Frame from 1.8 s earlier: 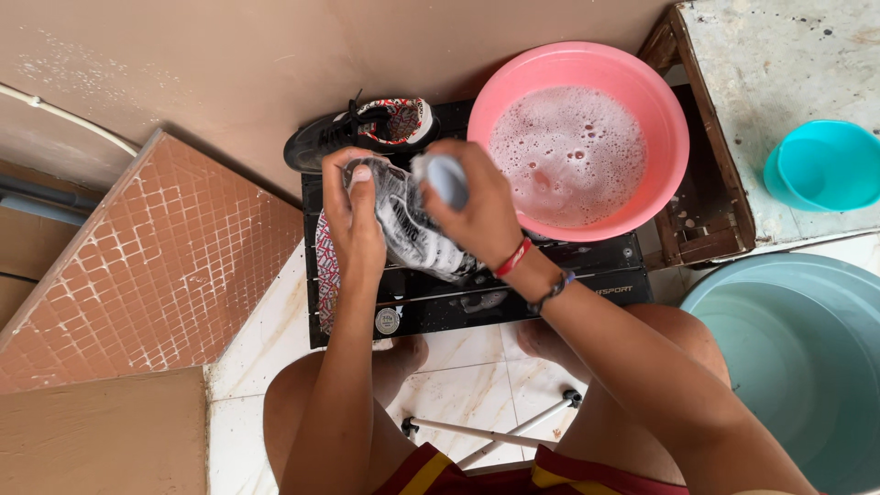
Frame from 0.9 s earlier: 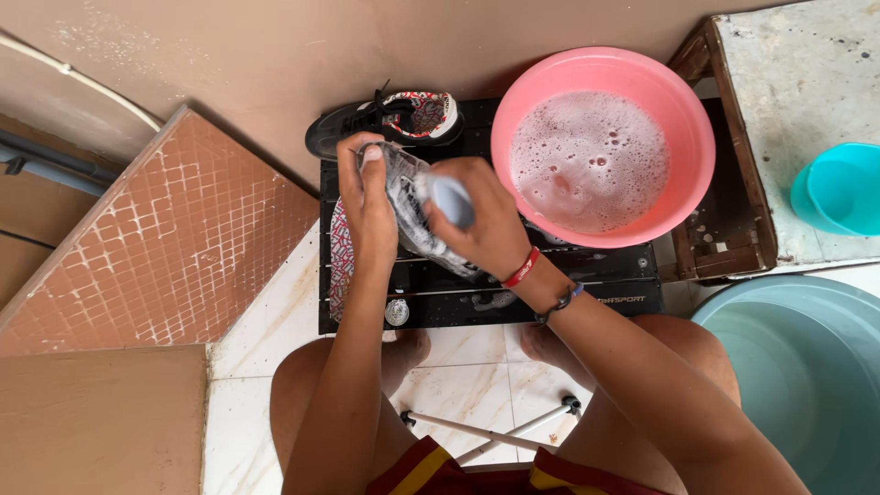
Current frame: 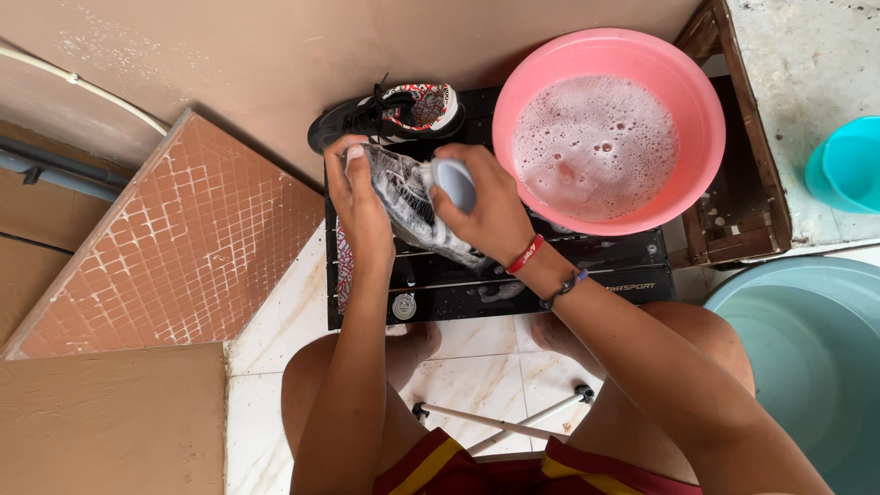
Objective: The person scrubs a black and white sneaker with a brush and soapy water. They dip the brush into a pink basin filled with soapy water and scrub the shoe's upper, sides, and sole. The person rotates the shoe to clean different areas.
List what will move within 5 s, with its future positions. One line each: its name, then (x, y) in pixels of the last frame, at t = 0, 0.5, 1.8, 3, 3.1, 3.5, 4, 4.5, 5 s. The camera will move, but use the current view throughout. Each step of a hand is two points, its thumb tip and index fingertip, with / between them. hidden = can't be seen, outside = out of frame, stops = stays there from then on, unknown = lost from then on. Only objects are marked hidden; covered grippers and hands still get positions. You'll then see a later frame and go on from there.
soapy black sneaker with white stripes: (424, 212) (432, 209) (421, 214) (436, 216) (437, 215) (445, 215) (440, 217) (436, 220) (445, 229)
pale blue scrub brush: (451, 184) (462, 173) (462, 180) (545, 173) (545, 172) (542, 168) (521, 132) (434, 209) (448, 192)
left hand: (353, 147)/(362, 140) (353, 153)/(360, 145) (340, 159)/(338, 152) (355, 161)/(357, 149) (362, 159)/(365, 146) (384, 152)/(393, 144) (371, 154)/(397, 143) (367, 157)/(405, 144) (379, 159)/(421, 149)
right hand: (436, 187)/(441, 152) (446, 179)/(453, 145) (449, 186)/(455, 152) (534, 188)/(550, 157) (531, 190)/(549, 159) (536, 184)/(542, 154) (508, 145)/(515, 107) (418, 219)/(415, 180) (427, 198)/(429, 161)

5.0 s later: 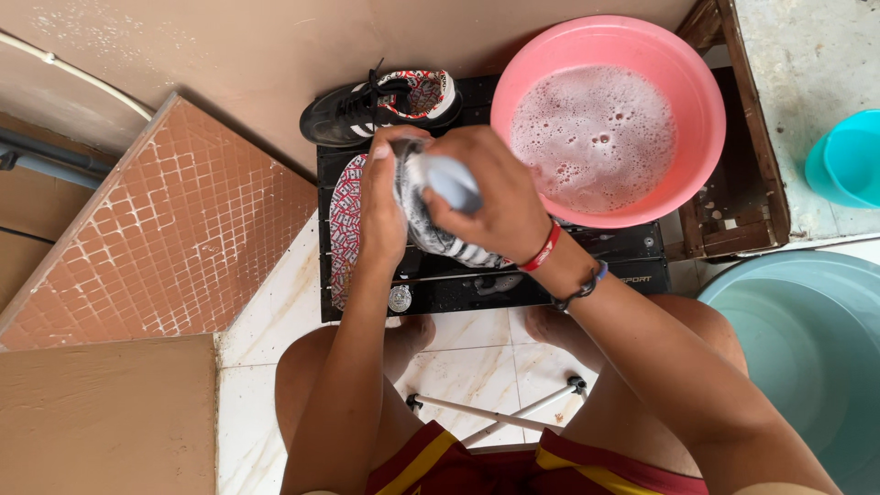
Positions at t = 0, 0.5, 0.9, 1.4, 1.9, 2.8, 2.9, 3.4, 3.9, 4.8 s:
pale blue scrub brush: (447, 182) (463, 177) (457, 178) (469, 167) (485, 154) (481, 161) (471, 186) (459, 204) (451, 214) (431, 239)
left hand: (375, 146)/(419, 136) (388, 153)/(431, 141) (389, 154)/(429, 143) (386, 154)/(427, 138) (395, 160)/(433, 147) (392, 160)/(432, 149) (387, 158)/(428, 147) (395, 155)/(435, 142) (392, 157)/(435, 144) (377, 151)/(413, 139)
right hand: (425, 187)/(427, 149) (440, 182)/(443, 146) (435, 182)/(438, 148) (445, 170)/(451, 136) (460, 157)/(469, 121) (454, 161)/(462, 131) (446, 191)/(452, 159) (425, 209)/(429, 177) (420, 217)/(414, 184) (411, 241)/(403, 227)

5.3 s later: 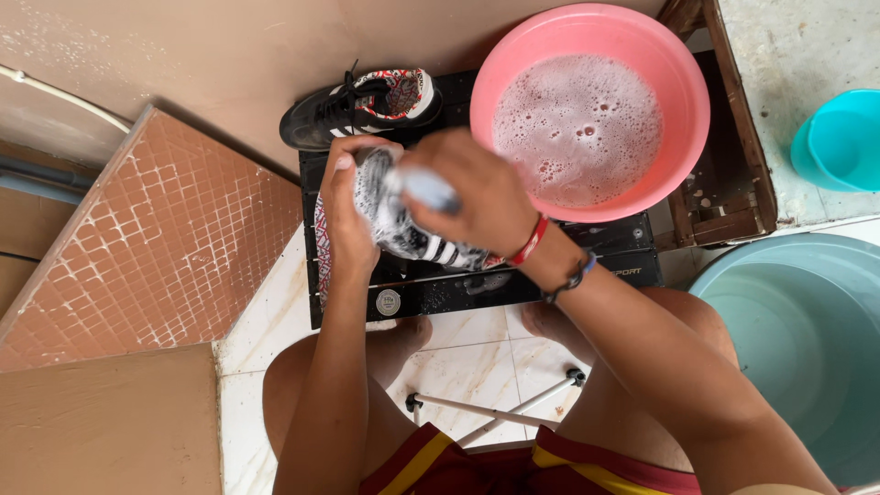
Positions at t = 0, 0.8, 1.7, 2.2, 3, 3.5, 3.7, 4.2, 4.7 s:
soapy black sneaker with white stripes: (417, 220) (421, 214) (442, 236) (453, 229) (453, 224) (445, 228) stops
pale blue scrub brush: (426, 188) (484, 148) (538, 133) (543, 161) (530, 142) (461, 204) (443, 235) (441, 215) (439, 195)
left hand: (342, 159)/(381, 142) (363, 160)/(341, 143) (369, 185)/(370, 173) (400, 173)/(383, 153) (459, 249)/(398, 163) (451, 261)/(413, 157) (438, 266)/(412, 155) (426, 267)/(416, 162) (430, 265)/(422, 163)
right hand: (400, 196)/(398, 164) (464, 152)/(478, 110) (513, 149)/(532, 127) (524, 177)/(549, 151) (507, 162)/(533, 134) (456, 224)/(466, 191) (439, 259)/(440, 225) (438, 243)/(431, 219) (436, 214)/(431, 195)

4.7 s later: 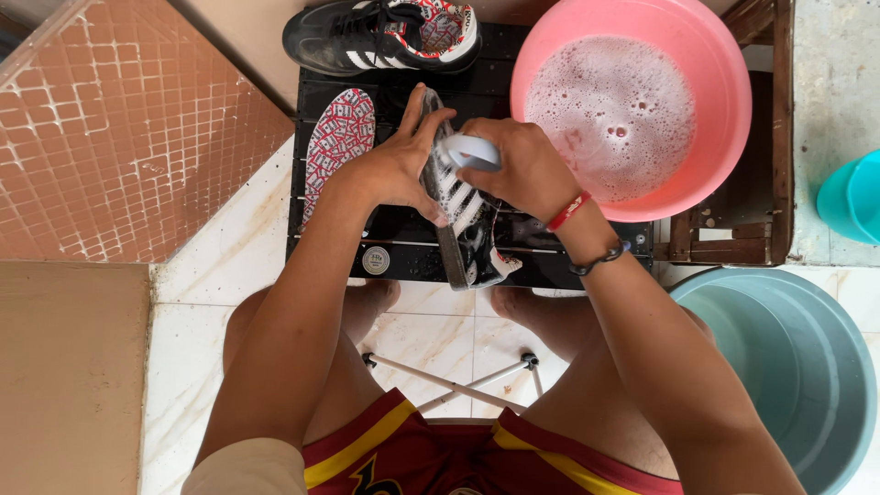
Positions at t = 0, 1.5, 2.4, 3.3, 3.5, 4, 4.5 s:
soapy black sneaker with white stripes: (458, 195) (436, 196) stops
pale blue scrub brush: (469, 153) (452, 207) (451, 223) (435, 218) (441, 187) (433, 193) (438, 168)
left hand: (439, 227)/(451, 112) (441, 134)/(441, 82) (443, 137)/(436, 85) (435, 134)/(430, 85) (439, 134)/(431, 84) (446, 135)/(436, 82) (437, 138)/(433, 81)
right hand: (460, 173)/(461, 150) (459, 224)/(452, 204) (453, 247)/(440, 228) (439, 235)/(420, 212) (442, 208)/(429, 177) (433, 215)/(422, 182) (428, 185)/(422, 161)

